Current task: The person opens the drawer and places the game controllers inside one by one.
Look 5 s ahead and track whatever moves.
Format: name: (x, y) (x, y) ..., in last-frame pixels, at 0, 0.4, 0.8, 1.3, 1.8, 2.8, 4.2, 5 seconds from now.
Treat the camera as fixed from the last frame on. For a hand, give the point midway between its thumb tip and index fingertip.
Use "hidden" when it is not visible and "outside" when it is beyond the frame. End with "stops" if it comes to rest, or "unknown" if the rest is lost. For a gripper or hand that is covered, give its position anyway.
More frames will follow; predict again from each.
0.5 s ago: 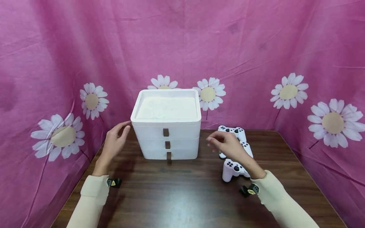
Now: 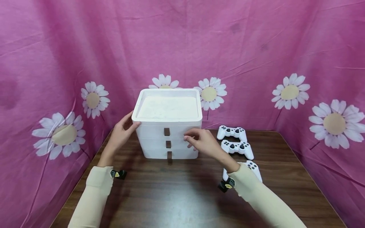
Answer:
white drawer with brown pull tab: (167, 130) (167, 130) (167, 130) (167, 130) (167, 130) (167, 132) (166, 145) (165, 152)
right hand: (187, 138) (174, 137) (171, 138) (169, 135) (166, 135) (167, 137) (164, 155) (163, 165)

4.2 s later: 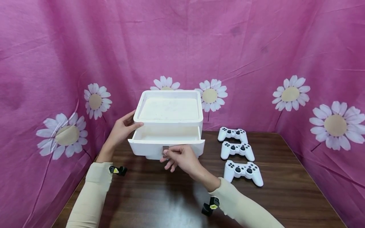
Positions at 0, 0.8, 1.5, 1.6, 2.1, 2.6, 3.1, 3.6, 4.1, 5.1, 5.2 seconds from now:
white drawer with brown pull tab: (167, 146) (166, 152) (164, 158) stops
right hand: (165, 156) (163, 165) (162, 171) (162, 171) (166, 174) (187, 167) (218, 147) (237, 143) (243, 151) (245, 171) (245, 172)

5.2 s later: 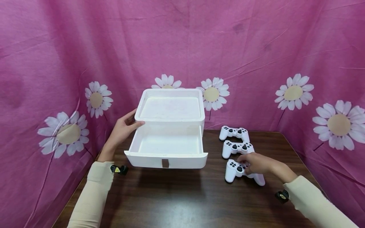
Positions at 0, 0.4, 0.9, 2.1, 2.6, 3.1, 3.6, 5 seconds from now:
white game controller: (245, 170) (245, 170) (245, 170) (248, 157) (251, 147) (251, 136) (246, 127) (200, 117)
right hand: (246, 171) (246, 172) (244, 173) (248, 158) (250, 147) (251, 135) (246, 129) (202, 120)

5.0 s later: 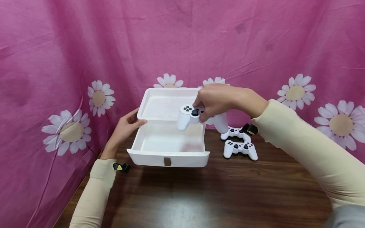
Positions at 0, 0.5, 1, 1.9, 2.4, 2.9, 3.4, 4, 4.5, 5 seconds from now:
white game controller: (202, 116) (184, 121) (171, 128) (172, 138) stops
right hand: (204, 119) (187, 123) (175, 129) (171, 140) (171, 141) (172, 139) (181, 128) (191, 143) (181, 168) (175, 174)

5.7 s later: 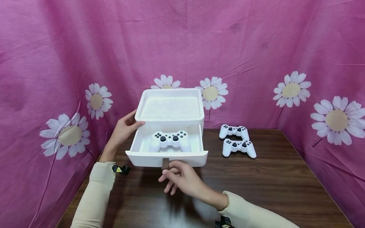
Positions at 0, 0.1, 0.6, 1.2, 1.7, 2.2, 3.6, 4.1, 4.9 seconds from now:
white drawer with brown pull tab: (167, 157) (167, 157) (166, 157) (168, 147) (169, 137) (170, 131) stops
right hand: (166, 176) (165, 174) (164, 169) (166, 159) (167, 146) (169, 137) (176, 148) (174, 148) (172, 145)

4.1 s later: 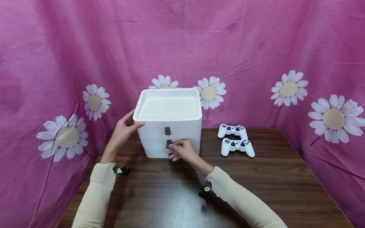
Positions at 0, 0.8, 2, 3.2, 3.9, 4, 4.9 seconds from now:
white drawer with brown pull tab: (169, 144) (169, 143) (168, 152) (166, 166) stops
right hand: (172, 148) (170, 145) (168, 160) (165, 178) (167, 180) (169, 180) (205, 152)

